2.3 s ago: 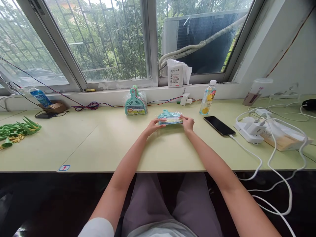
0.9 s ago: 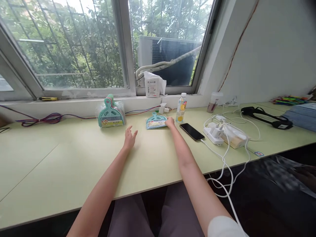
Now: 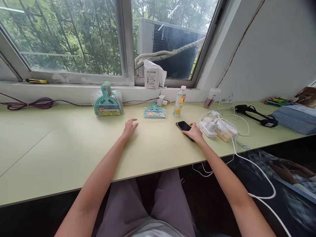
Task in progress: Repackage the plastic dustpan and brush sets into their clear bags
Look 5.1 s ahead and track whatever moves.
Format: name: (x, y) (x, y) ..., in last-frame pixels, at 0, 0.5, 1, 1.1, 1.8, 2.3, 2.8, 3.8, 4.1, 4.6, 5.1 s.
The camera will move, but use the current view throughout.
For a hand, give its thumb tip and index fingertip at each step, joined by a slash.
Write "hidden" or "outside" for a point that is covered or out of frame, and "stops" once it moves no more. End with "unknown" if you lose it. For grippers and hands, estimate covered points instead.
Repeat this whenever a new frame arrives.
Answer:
black smartphone: (186, 130) (188, 136) (188, 136) (188, 136) (189, 137) (189, 137) (189, 137) (189, 137) (189, 137) (186, 129) (187, 123)
left hand: (137, 123)/(137, 120) (138, 124)/(139, 122) (138, 124)/(140, 122) (138, 124)/(140, 122) (135, 126)/(137, 121) (134, 126)/(137, 122) (134, 127)/(137, 122) (135, 124)/(138, 122) (133, 124)/(138, 122) (130, 124)/(135, 122) (124, 125)/(130, 122)
right hand: (183, 131)/(190, 125) (181, 135)/(189, 124) (181, 133)/(189, 127) (181, 134)/(189, 128) (191, 130)/(186, 132) (192, 130)/(188, 134) (193, 131)/(189, 136) (193, 130)/(190, 130) (185, 138)/(194, 127) (183, 129)/(191, 123) (167, 118)/(170, 113)

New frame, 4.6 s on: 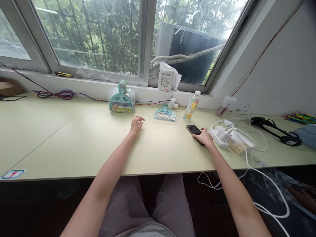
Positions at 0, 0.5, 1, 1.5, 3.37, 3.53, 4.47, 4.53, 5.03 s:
teal dustpan: (121, 101) (121, 101) (121, 101) (135, 109) (161, 117) (154, 119) (148, 126) stops
teal hand brush: (121, 100) (121, 100) (121, 100) (135, 107) (160, 115) (152, 117) (147, 125) stops
colorful label card: (121, 109) (121, 109) (121, 109) (136, 117) (167, 120) (161, 122) (172, 116) stops
clear plastic bag: (121, 103) (121, 103) (121, 103) (135, 111) hidden (103, 118) stops
black smartphone: (197, 134) (198, 129) stops
left hand: (141, 123)/(146, 121) (135, 123)/(141, 120) (118, 124)/(121, 118) (118, 121)/(120, 116) unknown
right hand: (193, 134)/(202, 129) (178, 121)/(181, 116) (131, 110)/(134, 107) (148, 111)/(147, 112) (165, 120)/(169, 118) (160, 121)/(163, 119) (189, 122)/(200, 121) stops

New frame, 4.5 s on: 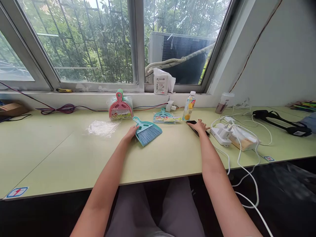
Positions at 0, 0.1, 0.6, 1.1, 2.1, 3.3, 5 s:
teal dustpan: (147, 132) (147, 132) (148, 132) (150, 132) (141, 130) (152, 136) (147, 126)
teal hand brush: (146, 131) (146, 131) (147, 131) (149, 131) hidden (170, 134) (147, 126)
left hand: (142, 125)/(141, 128) (142, 126)/(141, 128) (142, 126)/(141, 128) (143, 124)/(145, 126) (135, 123)/(134, 128) (142, 131)/(141, 134) (144, 126)/(142, 125)
right hand: (189, 123)/(199, 121) (188, 124)/(199, 120) (189, 125)/(198, 122) (170, 119)/(170, 121) unknown

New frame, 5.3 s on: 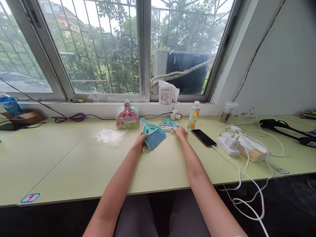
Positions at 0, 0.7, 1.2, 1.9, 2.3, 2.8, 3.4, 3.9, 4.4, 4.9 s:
teal dustpan: (153, 135) (154, 136) (157, 134) (156, 134) (156, 135) (157, 135) (156, 131) (159, 131) (161, 132) (156, 137)
teal hand brush: (153, 134) (153, 134) (154, 133) (154, 132) (155, 133) (155, 133) (154, 129) (158, 129) (159, 130) (154, 135)
colorful label card: (167, 130) (159, 136) (158, 139) (158, 141) (159, 142) (159, 141) (160, 135) (165, 134) (165, 134) (161, 137)
clear plastic bag: (110, 136) (110, 136) (110, 136) (110, 136) (110, 136) (110, 136) (110, 136) (110, 136) (131, 129) (127, 138)
left hand: (150, 135)/(148, 133) (153, 133)/(152, 132) (155, 137)/(151, 133) (156, 138)/(152, 133) (157, 139)/(153, 134) (154, 140)/(152, 134) (152, 137)/(150, 131) (140, 130)/(139, 128) (137, 135)/(143, 133) (137, 137)/(135, 134)

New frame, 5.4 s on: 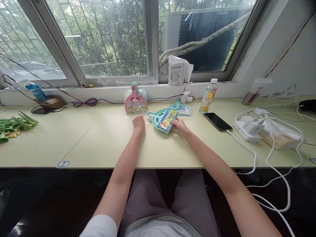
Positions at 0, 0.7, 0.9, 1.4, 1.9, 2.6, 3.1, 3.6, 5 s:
teal dustpan: (163, 120) (162, 120) (163, 117) (169, 111) (169, 110) (163, 117) (166, 115) (166, 114) (170, 109)
teal hand brush: (161, 119) (160, 119) (161, 116) (167, 109) (167, 108) (161, 113) (164, 112) (164, 111) (168, 107)
colorful label card: (169, 120) (167, 121) (168, 119) (173, 115) (174, 114) (168, 120) (171, 119) (171, 118) (173, 115)
clear plastic bag: (138, 118) (143, 110) (150, 105) (160, 104) (163, 105) (158, 111) (161, 110) (161, 111) (165, 108)
left hand: (142, 120)/(145, 119) (150, 115)/(152, 114) (156, 113)/(150, 106) (161, 115)/(164, 115) (164, 115)/(165, 110) (162, 117)/(164, 112) (165, 120)/(167, 117) (167, 122)/(171, 113) (161, 109)/(159, 107)
right hand: (169, 122)/(170, 119) (167, 122)/(168, 119) (168, 120)/(170, 117) (171, 116)/(175, 115) (172, 116)/(175, 115) (165, 121)/(168, 117) (167, 120)/(170, 117) (167, 120)/(170, 116) (172, 116)/(175, 115)

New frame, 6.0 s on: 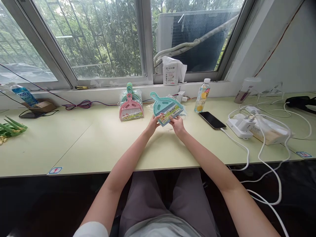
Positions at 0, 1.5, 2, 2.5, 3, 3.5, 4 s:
teal dustpan: (166, 108) (162, 114) (164, 110) (167, 115) (172, 107) stops
teal hand brush: (165, 107) (162, 112) (164, 108) (167, 113) (172, 105) stops
colorful label card: (170, 114) (164, 121) (164, 116) (167, 121) (171, 111) stops
clear plastic bag: (165, 109) (162, 115) (164, 111) (167, 116) (172, 107) stops
packaged pink dustpan set: (131, 109) (131, 109) (131, 109) (131, 109) (121, 121) (137, 123) hidden
left hand: (162, 115)/(163, 113) (157, 119)/(158, 115) (157, 115)/(154, 110) (158, 120)/(157, 121) (145, 123)/(147, 118) (159, 127)/(160, 130) (201, 157)/(205, 150)
right hand: (169, 116)/(172, 114) (172, 116)/(175, 115) (174, 116)/(179, 110) (176, 118)/(178, 114) (182, 110)/(183, 106) (167, 117)/(166, 123) unknown

